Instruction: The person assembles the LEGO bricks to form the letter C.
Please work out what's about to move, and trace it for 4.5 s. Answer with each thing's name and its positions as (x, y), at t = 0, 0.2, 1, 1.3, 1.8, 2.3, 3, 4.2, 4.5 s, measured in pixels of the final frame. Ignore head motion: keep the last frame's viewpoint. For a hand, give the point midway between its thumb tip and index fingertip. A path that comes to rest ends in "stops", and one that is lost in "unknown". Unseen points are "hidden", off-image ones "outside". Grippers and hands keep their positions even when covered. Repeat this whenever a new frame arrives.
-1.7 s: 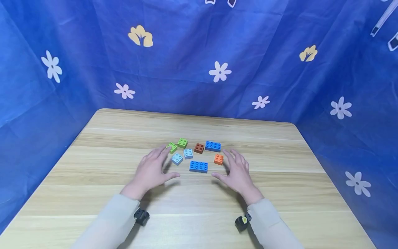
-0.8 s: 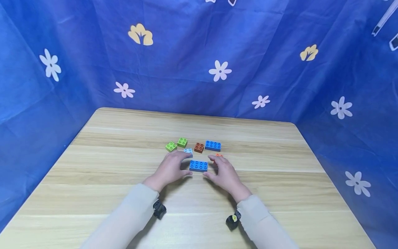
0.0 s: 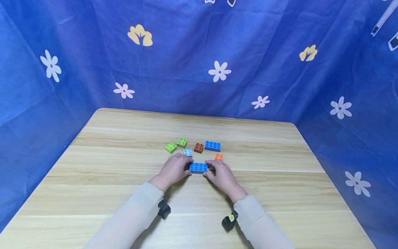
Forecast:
long blue brick: (198, 168) (198, 170) (195, 184) (195, 189) (195, 191) (194, 190) hidden (195, 190) (195, 190)
orange square brick: (219, 158) (219, 158) (219, 158) (219, 158) (219, 158) (219, 158) (219, 158) (218, 165) (216, 170)
left hand: (182, 167) (181, 170) (178, 186) (177, 191) stops
right hand: (194, 168) (194, 171) (191, 186) (190, 191) (190, 192) (202, 183) (213, 164) (208, 165) (206, 171)

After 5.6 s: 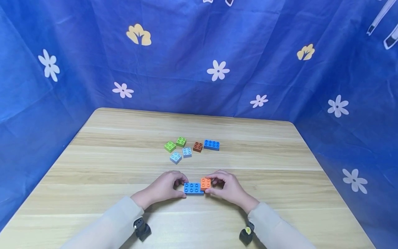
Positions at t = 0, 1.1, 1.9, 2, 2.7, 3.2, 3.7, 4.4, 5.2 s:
light blue square brick: (175, 158) (175, 158) (175, 158) (175, 158) (176, 158) (177, 162) (180, 173) (184, 184) (184, 186)
left hand: (176, 191) (176, 191) (160, 161) (160, 160) (165, 160) (165, 164) (168, 175) (172, 187) (172, 189)

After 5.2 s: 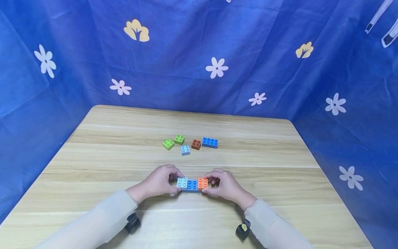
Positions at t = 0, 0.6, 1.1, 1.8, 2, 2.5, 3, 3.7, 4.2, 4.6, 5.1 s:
lime green square brick: (168, 144) (168, 144) (168, 144) (168, 144) (168, 144) (168, 144) (168, 144) (170, 145) (170, 152) (174, 164) (178, 175)
left hand: (171, 186) (171, 186) (170, 186) (163, 179) (158, 167) (151, 145) (156, 144) (159, 146) (159, 154) (163, 166) (167, 177)
right hand: (192, 186) (185, 186) (176, 185) stops

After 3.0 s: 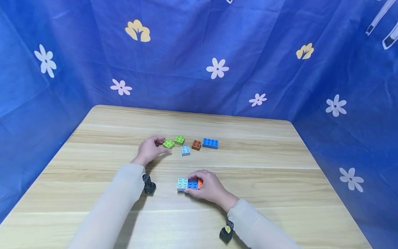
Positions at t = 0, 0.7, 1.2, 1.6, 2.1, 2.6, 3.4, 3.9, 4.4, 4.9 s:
lime green square brick: (169, 144) (170, 145) (171, 153) (174, 165) (178, 176) (183, 181) stops
left hand: (156, 145) (159, 146) (159, 154) (163, 166) (167, 178) (172, 183) (172, 184) (172, 184) (168, 179) (168, 157)

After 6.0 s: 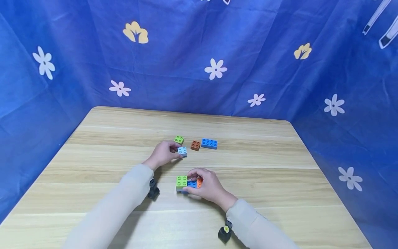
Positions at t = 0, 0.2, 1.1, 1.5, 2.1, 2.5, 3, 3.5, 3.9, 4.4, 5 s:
light blue square brick: (182, 151) (180, 152) (179, 176) (181, 177) stops
left hand: (170, 152) (168, 152) (167, 178) (169, 181) (169, 182) (169, 183) (169, 183) (169, 183) (164, 172) (161, 148) (165, 140)

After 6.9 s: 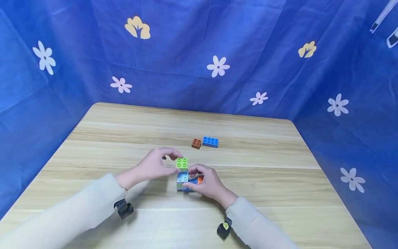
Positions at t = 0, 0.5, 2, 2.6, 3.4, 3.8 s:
lime green square brick: (182, 164) (182, 173) stops
left hand: (170, 166) (171, 175) stops
right hand: (175, 180) (175, 180) (200, 159) (209, 148) (202, 142) (201, 143)

